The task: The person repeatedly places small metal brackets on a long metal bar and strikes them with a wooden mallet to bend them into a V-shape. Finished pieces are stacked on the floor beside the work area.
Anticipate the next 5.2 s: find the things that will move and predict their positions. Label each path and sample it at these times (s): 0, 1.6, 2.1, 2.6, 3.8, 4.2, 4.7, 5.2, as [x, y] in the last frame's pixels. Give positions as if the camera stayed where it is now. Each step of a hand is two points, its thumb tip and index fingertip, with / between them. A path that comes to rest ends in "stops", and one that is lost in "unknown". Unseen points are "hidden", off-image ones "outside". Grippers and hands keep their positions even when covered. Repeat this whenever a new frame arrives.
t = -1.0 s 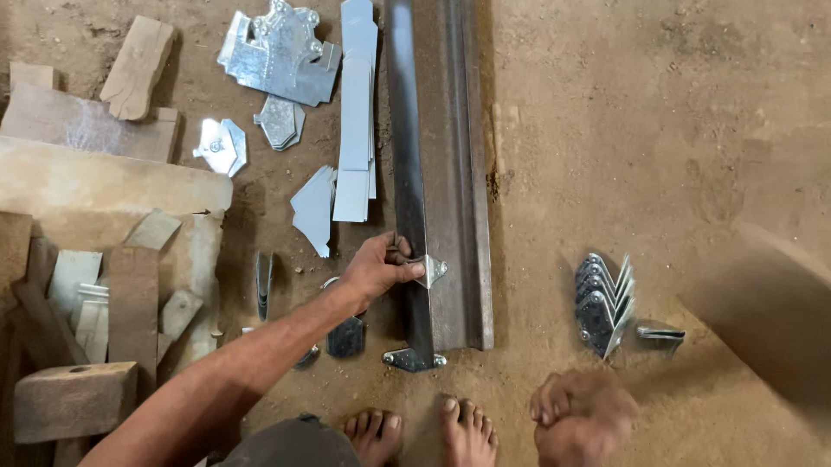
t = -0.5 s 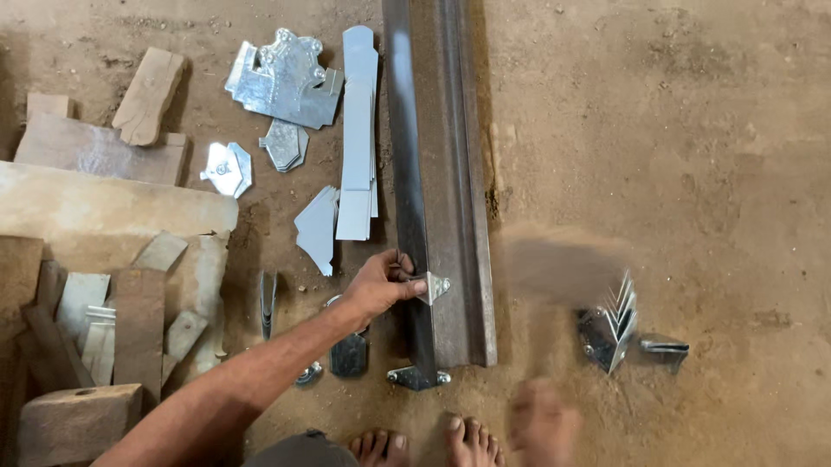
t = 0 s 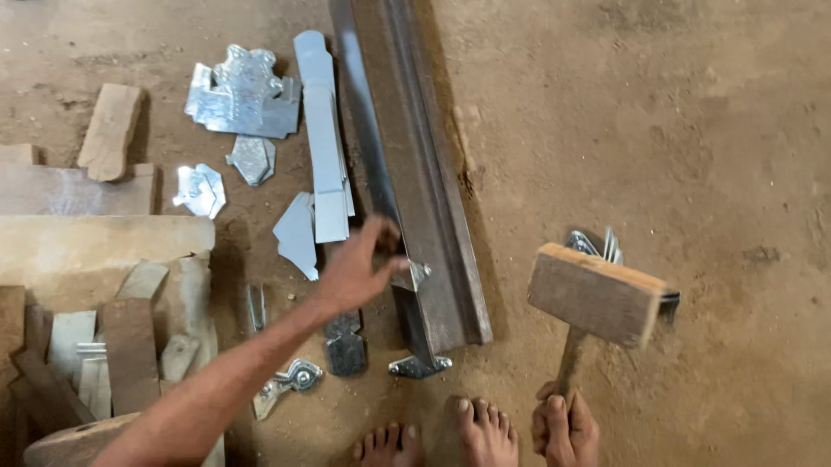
wooden mallet: [595, 297] [741, 382] [513, 327] stops
small shiny metal bracket: [415, 274] [421, 292] hidden hidden hidden hidden hidden hidden
small shiny metal bracket: [419, 367] [419, 367] [419, 367] [419, 367] [419, 367] [439, 395] [443, 368] [414, 262]
left hand: [418, 265]/[404, 240] [417, 296]/[399, 274] [427, 357]/[418, 337] [417, 370]/[416, 357] [411, 374]/[411, 351] [432, 390]/[425, 393] [430, 369]/[436, 366] [396, 266]/[402, 259]
right hand: [557, 393]/[542, 404] [508, 391]/[498, 400] unknown

